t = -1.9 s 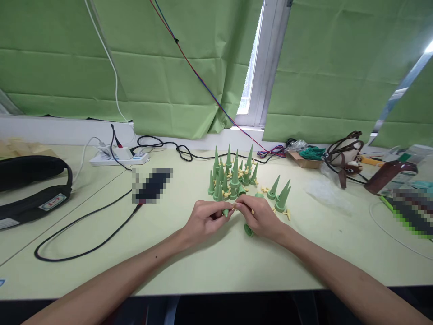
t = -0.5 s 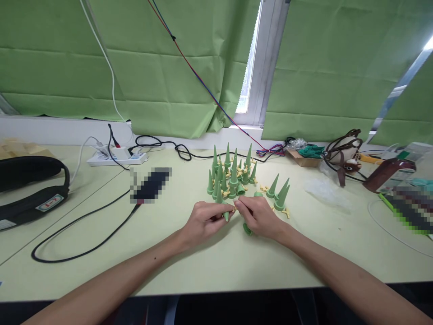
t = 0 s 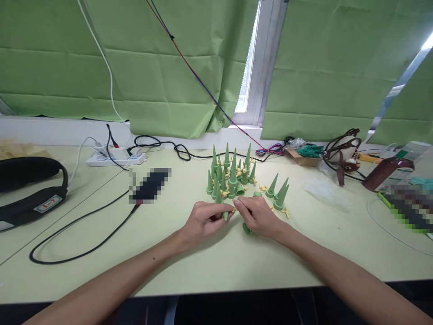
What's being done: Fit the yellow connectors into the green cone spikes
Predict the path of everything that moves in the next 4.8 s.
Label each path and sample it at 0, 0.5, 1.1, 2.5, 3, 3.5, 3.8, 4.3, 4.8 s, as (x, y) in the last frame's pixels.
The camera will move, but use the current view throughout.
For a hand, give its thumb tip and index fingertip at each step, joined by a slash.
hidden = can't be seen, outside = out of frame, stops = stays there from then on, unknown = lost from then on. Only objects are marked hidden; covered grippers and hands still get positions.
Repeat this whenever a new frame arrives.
green cone spike: (225, 215) (221, 207) (223, 211) (224, 215) (225, 214) (224, 208) (226, 212) (225, 208) (222, 202)
left hand: (229, 214)/(233, 214) (230, 208)/(231, 206) (230, 211)/(233, 208) (230, 214)/(234, 212) (229, 212)/(233, 213) (228, 208)/(225, 215) (226, 216)/(225, 223) (227, 213)/(226, 218) (226, 207)/(224, 210)
right hand: (235, 202)/(246, 216) (235, 202)/(235, 210) (236, 202)/(234, 212) (236, 204)/(246, 215) (235, 202)/(245, 215) (239, 198)/(241, 208) (229, 212)/(230, 209) (232, 207)/(231, 206) (240, 195)/(238, 203)

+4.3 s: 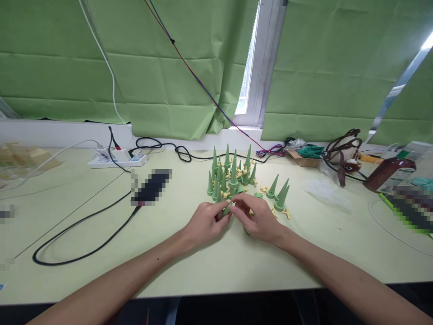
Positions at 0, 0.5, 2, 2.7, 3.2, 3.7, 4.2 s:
green cone spike: (226, 209) (223, 203) (222, 202) (228, 198) stops
small yellow connector: (232, 204) (230, 205) (229, 203) (232, 198) (234, 194) stops
left hand: (228, 214)/(226, 219) (226, 208)/(224, 211) (228, 207)/(219, 211) (231, 209)/(230, 217) (229, 208)/(229, 214) (232, 213)/(233, 217) (231, 213)/(233, 214)
right hand: (232, 208)/(231, 207) (241, 196)/(239, 204) (243, 197)/(237, 191) (248, 191)/(242, 186) (251, 188)/(245, 186) (256, 187)/(249, 183) (255, 187)/(250, 187)

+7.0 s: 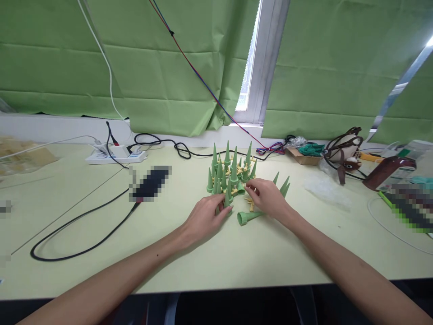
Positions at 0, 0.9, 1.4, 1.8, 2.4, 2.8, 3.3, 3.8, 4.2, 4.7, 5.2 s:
green cone spike: (248, 217) (248, 217) (248, 217) (248, 217) (248, 217) (248, 217) (248, 220) (244, 218) (230, 211) (230, 209) (234, 208)
green cone spike: (221, 207) (225, 202) (225, 199) (226, 198) (226, 198) (226, 198) (226, 198) hidden hidden hidden hidden
left hand: (231, 206)/(222, 213) (230, 207)/(220, 208) (235, 220)/(226, 230) (235, 222)/(225, 232) (235, 221)/(224, 232) (234, 221)/(223, 230) (231, 212)/(219, 222) (228, 205)/(221, 217) (234, 216)/(229, 217) (231, 219)/(218, 223) (234, 218)/(221, 223)
right hand: (247, 187)/(247, 192) (247, 196)/(249, 198) (259, 190)/(256, 181) (259, 192)/(258, 191) (259, 194)/(254, 192) (263, 212)/(249, 210) (260, 214)/(251, 215) (259, 208)/(251, 211) (254, 203)/(240, 209) (243, 192)/(235, 196) (244, 188)/(246, 194)

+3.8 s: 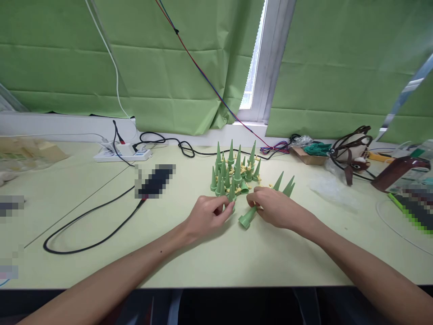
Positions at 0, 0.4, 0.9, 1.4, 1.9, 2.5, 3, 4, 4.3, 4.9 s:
green cone spike: (248, 217) (235, 210) (234, 208) (238, 207) (239, 210) (231, 206) stops
left hand: (232, 204)/(225, 215) (238, 215)/(233, 216) (235, 217)/(222, 221) (238, 217)/(225, 222) (241, 216)/(235, 220) (231, 200)/(231, 203) (232, 200)/(225, 206) (233, 203)/(229, 205) (233, 203)/(228, 209) (234, 203)/(226, 212)
right hand: (264, 207)/(255, 210) (258, 202)/(244, 208) (247, 191)/(239, 195) (248, 187)/(250, 193) (239, 202)/(244, 209) (261, 171)/(261, 175) (258, 173)/(258, 179) (258, 178)/(254, 178) (252, 194)/(256, 199) (251, 196)/(256, 197)

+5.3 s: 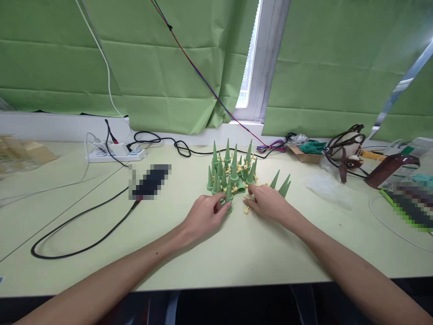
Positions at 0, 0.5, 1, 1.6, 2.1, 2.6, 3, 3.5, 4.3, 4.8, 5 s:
small yellow connector: (246, 199) (247, 199) (247, 199) (247, 199) (247, 199) (246, 199) (244, 193) (236, 193) (237, 193) (236, 197) (234, 199)
left hand: (229, 203)/(222, 213) (230, 204)/(223, 213) (230, 204)/(222, 213) (230, 204)/(221, 213) (230, 204)/(221, 213) (231, 205)/(220, 214) (231, 208)/(221, 216) (229, 207)/(222, 213) (228, 203)/(226, 194) (232, 203)/(232, 203) (230, 204)/(234, 205)
right hand: (247, 199)/(251, 199) (250, 198)/(255, 201) (251, 198)/(257, 203) (252, 199)/(257, 202) (253, 200)/(255, 201) (252, 200)/(257, 204) (250, 195)/(252, 199) (239, 194)/(243, 204) (238, 193)/(239, 200) (239, 193)/(238, 200) (237, 196)/(237, 203)

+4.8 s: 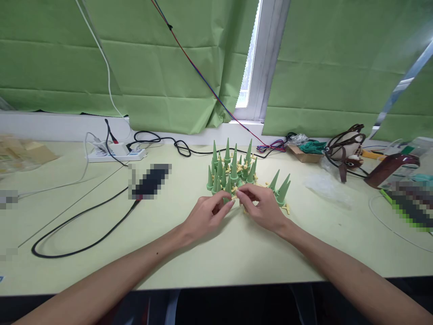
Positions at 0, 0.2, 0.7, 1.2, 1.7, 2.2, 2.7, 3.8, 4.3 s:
left hand: (232, 203)/(232, 203) (230, 204)/(234, 204) (229, 201)/(232, 204) (229, 206)/(229, 213) (228, 201)/(228, 208) (227, 194)/(224, 192) (230, 206)/(222, 211) (229, 196)/(222, 207) (230, 196)/(224, 205)

